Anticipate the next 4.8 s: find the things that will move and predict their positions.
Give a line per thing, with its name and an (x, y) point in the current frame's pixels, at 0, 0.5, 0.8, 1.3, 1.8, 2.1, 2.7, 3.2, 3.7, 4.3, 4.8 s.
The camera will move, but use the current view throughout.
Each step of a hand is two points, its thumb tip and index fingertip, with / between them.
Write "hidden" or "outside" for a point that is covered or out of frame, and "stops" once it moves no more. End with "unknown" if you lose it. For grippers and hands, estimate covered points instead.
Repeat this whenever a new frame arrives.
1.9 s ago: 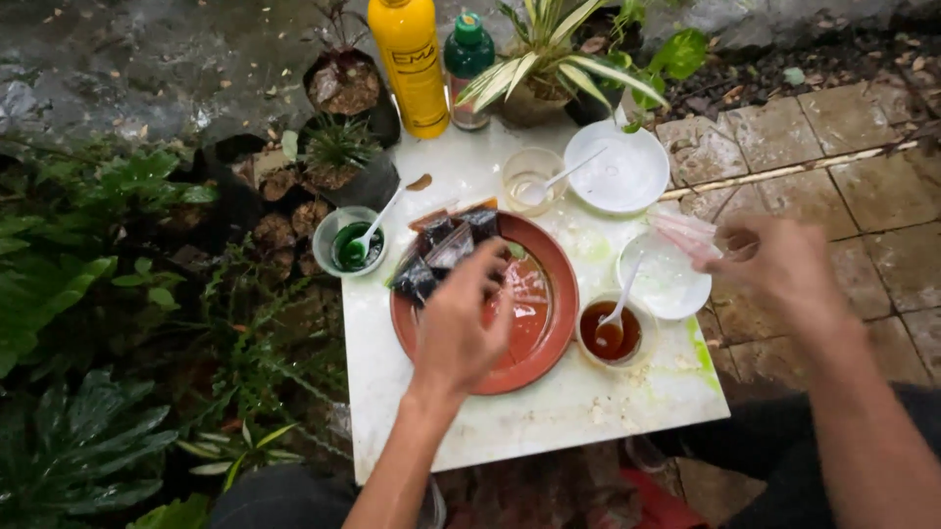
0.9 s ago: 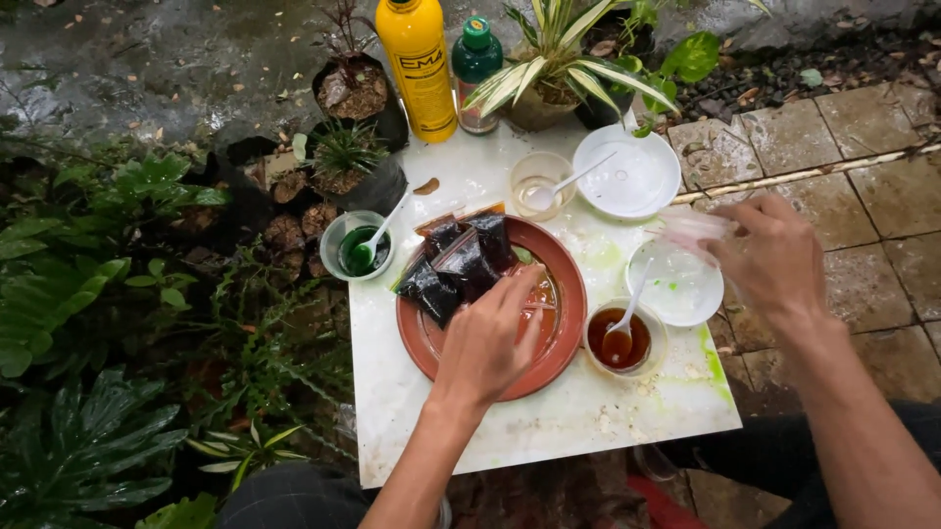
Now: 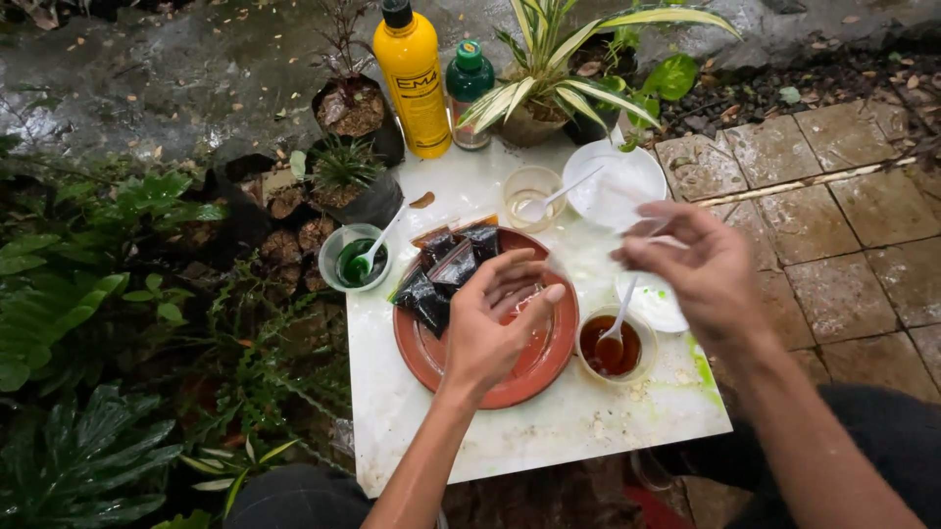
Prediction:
small clear zip bag: (625, 213) (541, 298) (545, 296) (541, 280) (537, 269) (541, 274) (540, 273) (542, 286) (544, 289) (541, 279) (538, 271)
left hand: (564, 296)/(532, 250) (537, 294)/(520, 271) (532, 285)/(522, 276) (546, 304)/(523, 266) (533, 296)/(512, 255) (531, 308)/(514, 260) (525, 287)/(522, 272) (548, 314)/(539, 303) (552, 323)/(551, 310) (541, 336)/(542, 318) (555, 295)/(532, 285)
right hand: (624, 250)/(643, 206) (575, 263)/(576, 236) (584, 252)/(583, 248) (618, 230)/(613, 230) (594, 268)/(597, 253) (612, 249)/(612, 248) (608, 245)/(608, 244) (611, 244)/(610, 243) (612, 243)/(609, 244) (620, 233)/(621, 235) (554, 287)/(553, 290)

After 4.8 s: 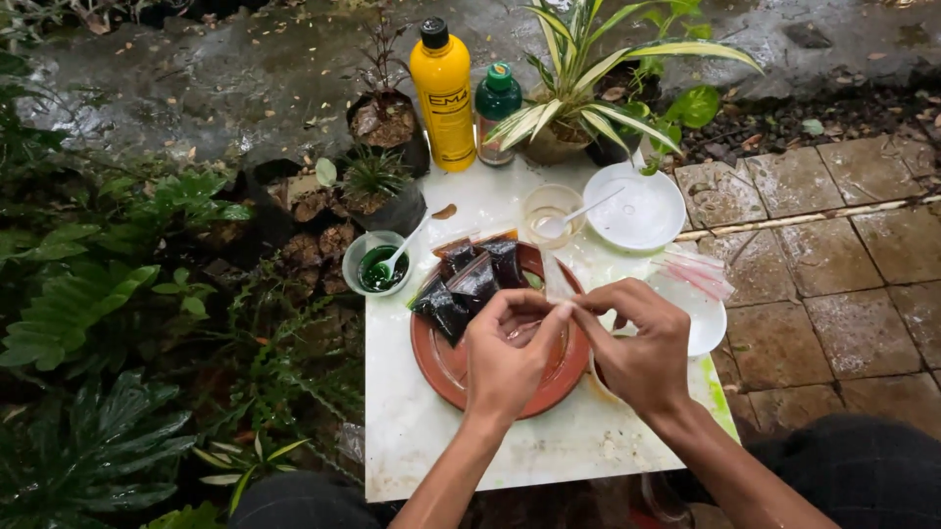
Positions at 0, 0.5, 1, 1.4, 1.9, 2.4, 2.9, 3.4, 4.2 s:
small clear zip bag: (556, 285) (551, 290) (556, 293) (551, 300) (548, 311) (571, 343) (565, 346) (566, 351) (562, 338)
left hand: (571, 310)/(549, 299) (540, 305)/(535, 294) (550, 323)/(545, 299) (538, 324)/(550, 309) (526, 325)/(536, 297) (580, 351)/(585, 318) (579, 382)/(583, 309) (577, 370)/(583, 329) (558, 370)/(555, 351)
right hand: (570, 302)/(569, 305) (554, 318)/(548, 316) (567, 326)/(564, 312) (574, 324)/(568, 302) (570, 320)/(580, 294) (584, 329)/(586, 303) (579, 335)/(574, 290) (576, 334)/(579, 291) (653, 284)/(661, 265)

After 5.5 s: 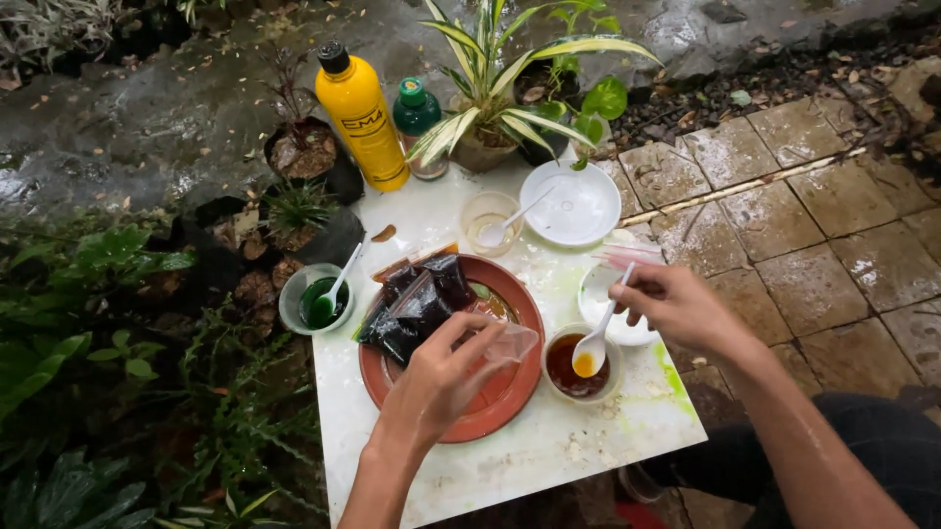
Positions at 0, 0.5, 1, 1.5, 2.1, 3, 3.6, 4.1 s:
white plastic spoon: (601, 329) (589, 303) (548, 319) (603, 280) (587, 334) (593, 300) (535, 321) (567, 291)
left hand: (510, 363)/(503, 325) (523, 368)/(511, 331) (519, 364)/(506, 320) (499, 364)/(490, 323) (494, 358)/(489, 327) (501, 361)/(501, 324) (500, 362)/(492, 314) (490, 352)/(490, 327)
right hand: (615, 295)/(614, 307) (621, 261)/(613, 271) (558, 324)/(552, 315) (647, 264)/(640, 273) (595, 312)/(596, 322) (624, 263)/(615, 274) (561, 328)/(556, 312) (614, 283)/(604, 268)

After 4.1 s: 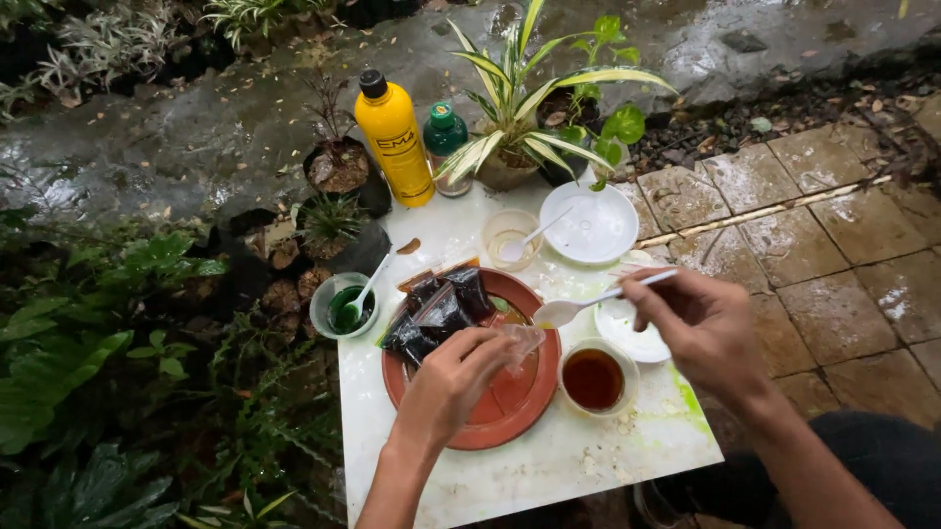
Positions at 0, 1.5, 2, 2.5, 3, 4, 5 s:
white plastic spoon: (585, 304) (610, 349) (599, 307) (545, 338) (544, 337) (610, 325) (616, 338)
left hand: (508, 362)/(509, 338) (517, 363)/(510, 350) (507, 363)/(513, 348) (496, 365)/(513, 347) (493, 362)/(506, 352) (494, 361)/(497, 362) (505, 358)/(506, 328)
right hand: (631, 299)/(621, 285) (620, 323)/(622, 332) (629, 278)/(622, 289) (561, 351)/(550, 335) (564, 353)/(556, 337) (640, 306)/(628, 284) (647, 310)/(638, 315)

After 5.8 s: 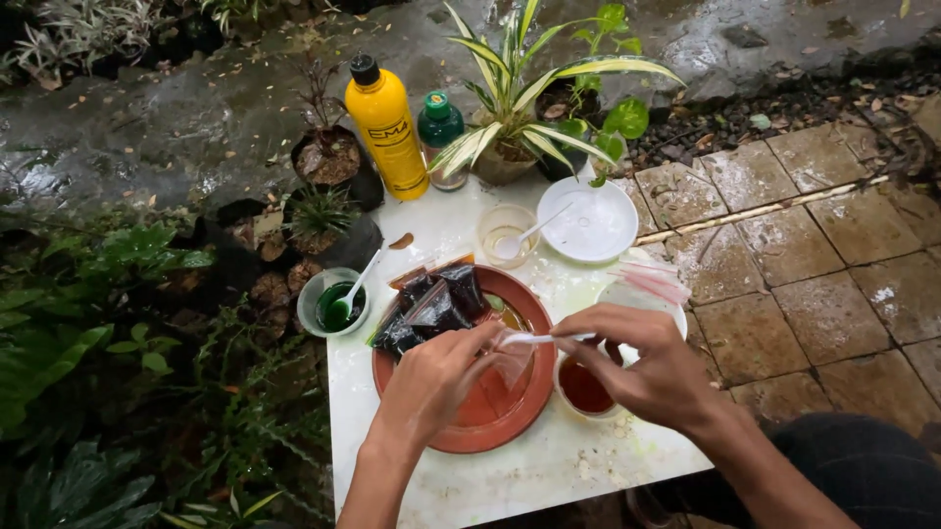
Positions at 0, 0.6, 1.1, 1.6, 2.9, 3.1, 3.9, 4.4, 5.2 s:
white plastic spoon: (541, 339) (520, 351) (540, 346) (583, 316) (613, 331) (598, 324) (556, 327) (548, 333) (603, 313)
left hand: (499, 356)/(498, 326) (504, 366)/(505, 345) (504, 364)/(497, 337) (498, 354)/(502, 326) (507, 369)/(535, 346) (499, 369)/(522, 351) (488, 358)/(516, 349) (500, 364)/(516, 353) (510, 367)/(505, 353)
right hand: (560, 353)/(549, 335) (538, 360)/(525, 348) (562, 354)/(555, 344) (630, 314)/(623, 288) (648, 305)/(640, 309) (643, 297)/(632, 291) (586, 321)/(580, 319) (568, 343)/(560, 329) (639, 300)/(628, 285)

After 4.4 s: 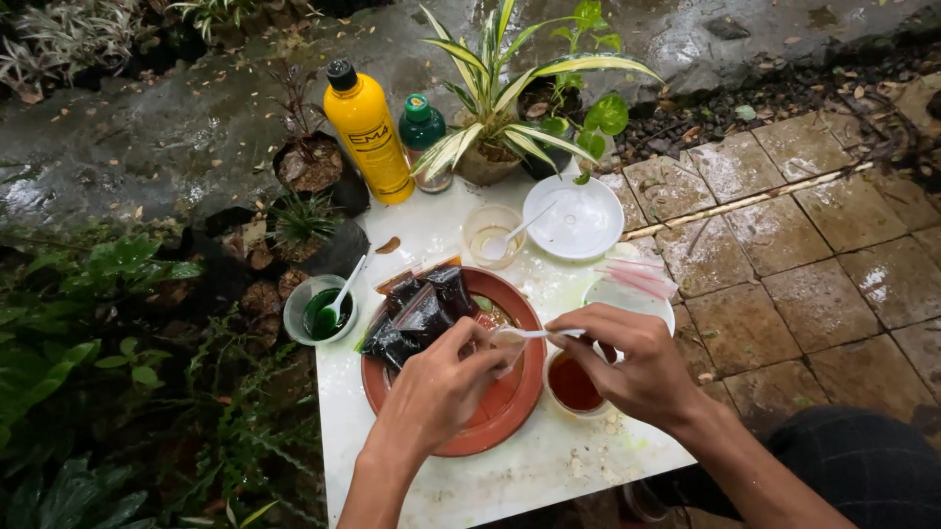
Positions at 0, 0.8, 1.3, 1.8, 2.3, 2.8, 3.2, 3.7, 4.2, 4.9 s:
white plastic spoon: (535, 334) (591, 312) (591, 346) (592, 349) (586, 321) (539, 328) (537, 341) (525, 341) stops
left hand: (489, 366)/(504, 355) (500, 369)/(494, 356) (510, 376)/(495, 362) (510, 373)/(499, 312) (517, 383)/(490, 287) (521, 381)/(492, 290) (523, 381)/(495, 292) (529, 382)/(486, 288) (537, 378)/(501, 321) (535, 373)/(502, 317)
right hand: (556, 343)/(547, 330) (626, 297)/(615, 283) (607, 323)/(603, 326) (612, 324)/(608, 328) (622, 291)/(612, 287) (568, 324)/(559, 318) (550, 345)/(537, 335) (541, 349)/(523, 339) stops

